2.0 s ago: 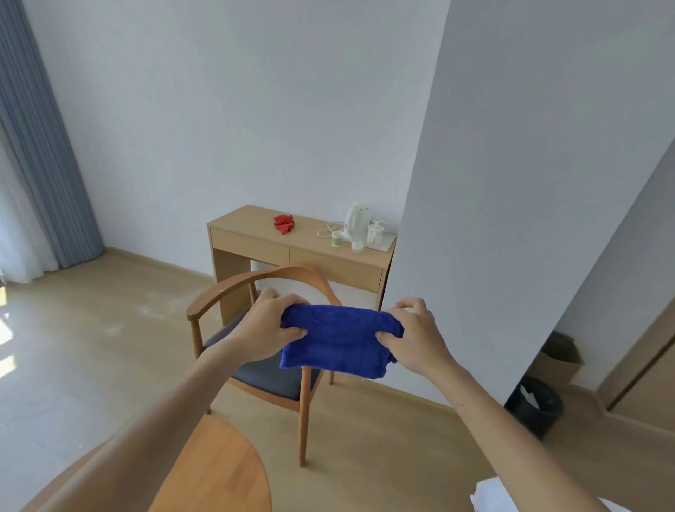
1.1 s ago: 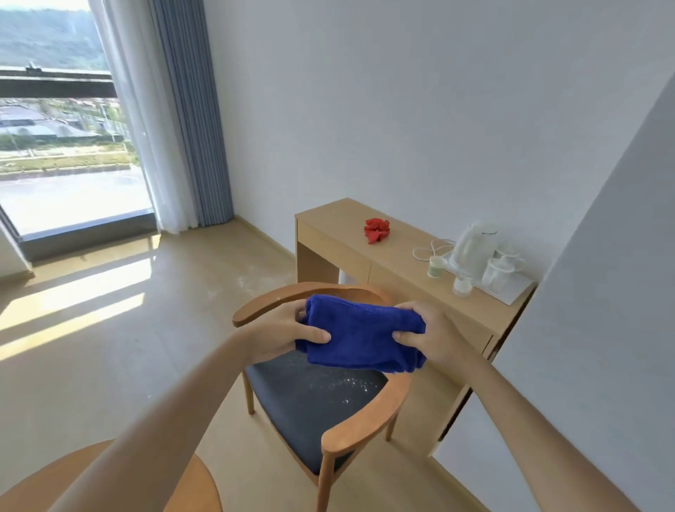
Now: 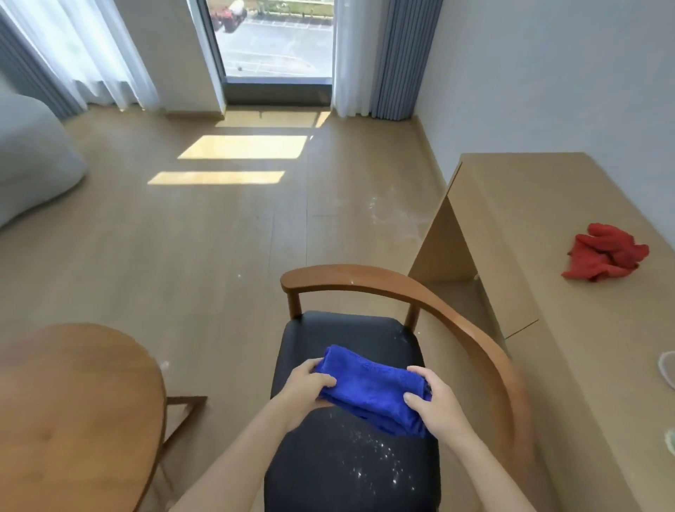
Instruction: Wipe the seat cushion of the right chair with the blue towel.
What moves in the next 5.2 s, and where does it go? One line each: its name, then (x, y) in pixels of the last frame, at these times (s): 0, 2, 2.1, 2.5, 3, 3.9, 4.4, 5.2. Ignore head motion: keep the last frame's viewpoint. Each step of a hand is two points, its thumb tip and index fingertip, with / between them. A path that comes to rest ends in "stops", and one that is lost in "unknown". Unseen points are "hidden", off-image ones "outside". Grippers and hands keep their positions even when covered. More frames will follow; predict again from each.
blue towel: (372, 390) hidden (354, 445) (405, 341) (371, 410) (375, 329) (331, 444) (332, 389)
left hand: (333, 382)/(332, 363) (301, 360)/(302, 339) (301, 361)/(301, 340) (300, 362)/(301, 340) (301, 360)/(301, 340) (302, 361)/(298, 343) (293, 364)/(296, 346) (295, 368)/(291, 357)

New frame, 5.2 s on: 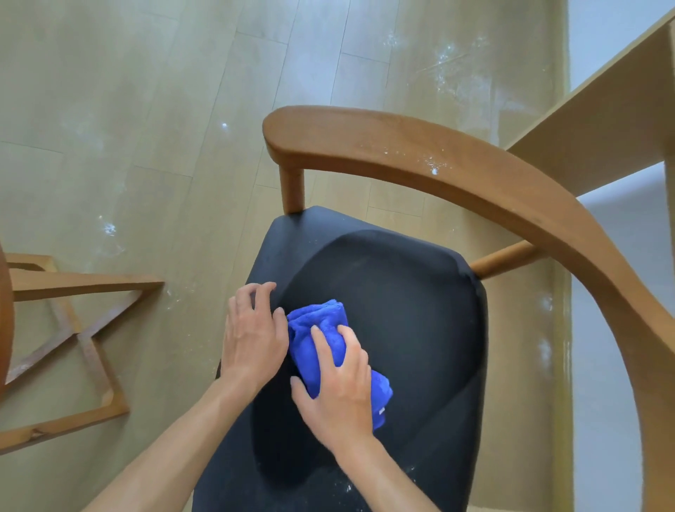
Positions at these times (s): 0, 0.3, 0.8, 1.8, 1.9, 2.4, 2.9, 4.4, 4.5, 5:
blue towel: (332, 359) (342, 366) (325, 319) (248, 304) (253, 319) (285, 365) (242, 410) (316, 297) (312, 279) (381, 509)
left hand: (274, 308)/(270, 285) (354, 338)/(305, 317) (345, 340)/(335, 293) (255, 287)/(249, 265) (261, 305)/(254, 282) (293, 387)/(309, 345) (241, 433)/(260, 394) (326, 303)/(337, 274) (322, 285)/(328, 256) outside
right hand: (289, 386)/(305, 334) (408, 342)/(401, 324) (412, 325)/(417, 299) (402, 332)/(417, 299) (402, 332)/(416, 299) (403, 331)/(417, 301) (404, 332)/(419, 300) (423, 329)/(418, 300) (425, 329)/(417, 302) (425, 338)/(418, 306)

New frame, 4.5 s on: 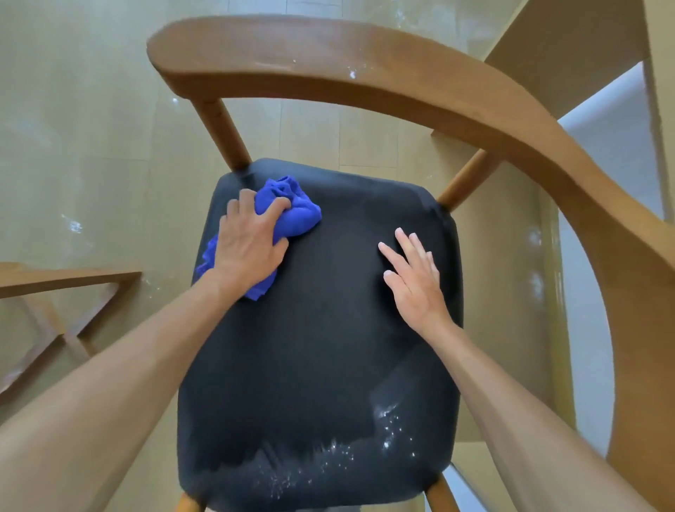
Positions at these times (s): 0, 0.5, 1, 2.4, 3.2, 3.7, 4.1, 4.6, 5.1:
blue towel: (264, 232) (365, 450) (340, 324) (273, 445) (352, 493) (213, 463) (353, 505) (229, 378) (359, 376)
left hand: (275, 237)/(277, 206) (373, 480)/(405, 460) (347, 333)/(360, 309) (263, 455)/(301, 458) outside (206, 470)/(244, 479) outside (242, 396)/(254, 365) (358, 391)/(380, 369)
right hand: (391, 268)/(381, 241) (392, 276)/(382, 246) (431, 305)/(423, 281) (429, 309)/(418, 284) (395, 320)/(408, 281) (392, 321)/(409, 282) (392, 322)/(408, 282) (393, 322)/(408, 283) (426, 311)/(409, 284)

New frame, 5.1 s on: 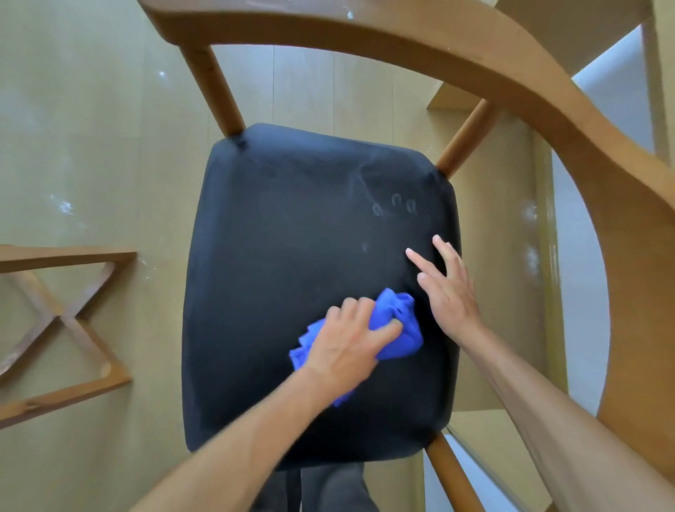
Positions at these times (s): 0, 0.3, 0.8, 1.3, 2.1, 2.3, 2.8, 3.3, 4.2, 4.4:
blue towel: (361, 338) (228, 286) (382, 354) (342, 296) (332, 287) (338, 264) (381, 218) (358, 243) (420, 199) (424, 191)
left hand: (361, 353)/(382, 330) (240, 291)/(243, 253) (407, 388)/(403, 343) (329, 281)/(327, 251) (314, 275)/(316, 254) (316, 230)/(319, 200) (287, 209)/(290, 177) (259, 235)/(266, 214) (283, 239)/(278, 205) (283, 241)/(279, 204)
right hand: (426, 274)/(409, 249) (420, 274)/(407, 249) (429, 265)/(413, 247) (343, 299)/(374, 264) (337, 304)/(344, 268) (342, 306)/(352, 229) (420, 260)/(423, 213) (359, 280)/(361, 235) (429, 203)/(396, 183) (425, 198)/(415, 163)

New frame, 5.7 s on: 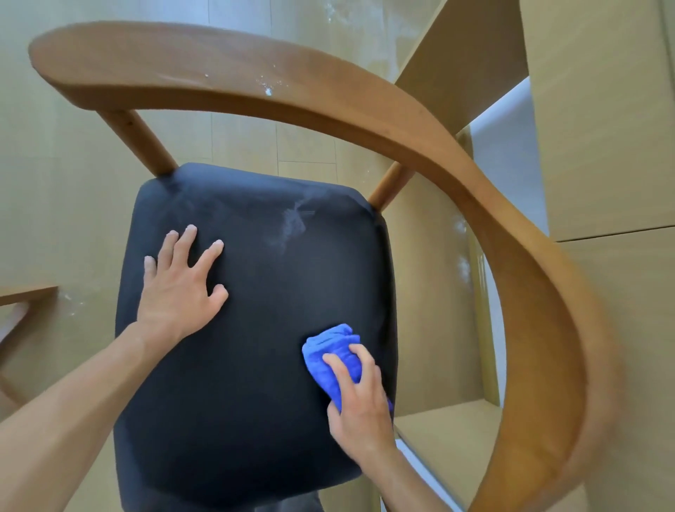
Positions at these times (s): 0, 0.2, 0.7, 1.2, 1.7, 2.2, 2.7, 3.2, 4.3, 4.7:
blue towel: (341, 367) (351, 380) (382, 273) (371, 415) (253, 225) (340, 239) (214, 213) (271, 176) (162, 478) (262, 338)
left hand: (219, 284)/(213, 240) (218, 283)/(214, 239) (221, 284)/(214, 241) (218, 282)/(214, 238) (218, 289)/(212, 244) (207, 317)/(203, 277) (199, 339)/(204, 304) (171, 375)/(185, 339) (138, 276)/(165, 245) (125, 335)/(140, 298)
right hand: (331, 413)/(326, 362) (332, 373)/(350, 332) (383, 270)/(385, 231) (382, 396)/(407, 370) (240, 227)/(235, 181) (348, 256)/(333, 218) (209, 219)/(203, 172) (271, 175)/(250, 136) (130, 503)/outside (287, 345)/(251, 323)

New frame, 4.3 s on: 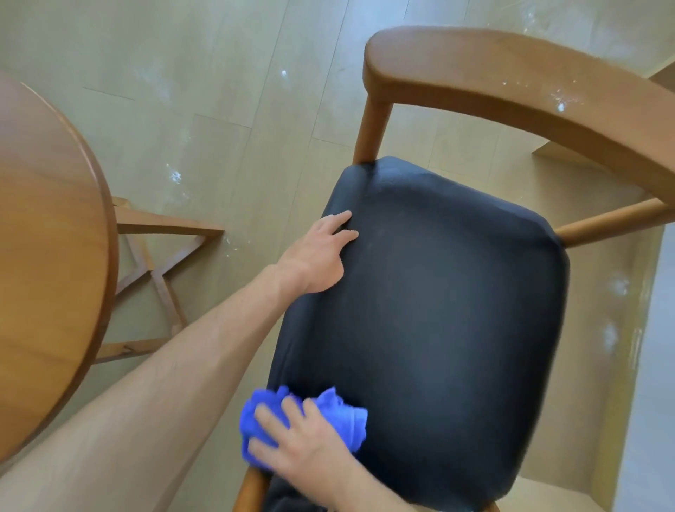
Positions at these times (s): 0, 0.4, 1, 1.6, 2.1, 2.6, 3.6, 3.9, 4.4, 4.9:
blue towel: (302, 426) (421, 340) (640, 474) hidden hidden hidden hidden hidden hidden hidden
left hand: (331, 247)/(354, 226) (311, 294)/(324, 266) (659, 410)/(655, 342) unknown
right hand: (277, 436)/(271, 445) (442, 355)/(415, 322) (661, 505)/(666, 328) unknown

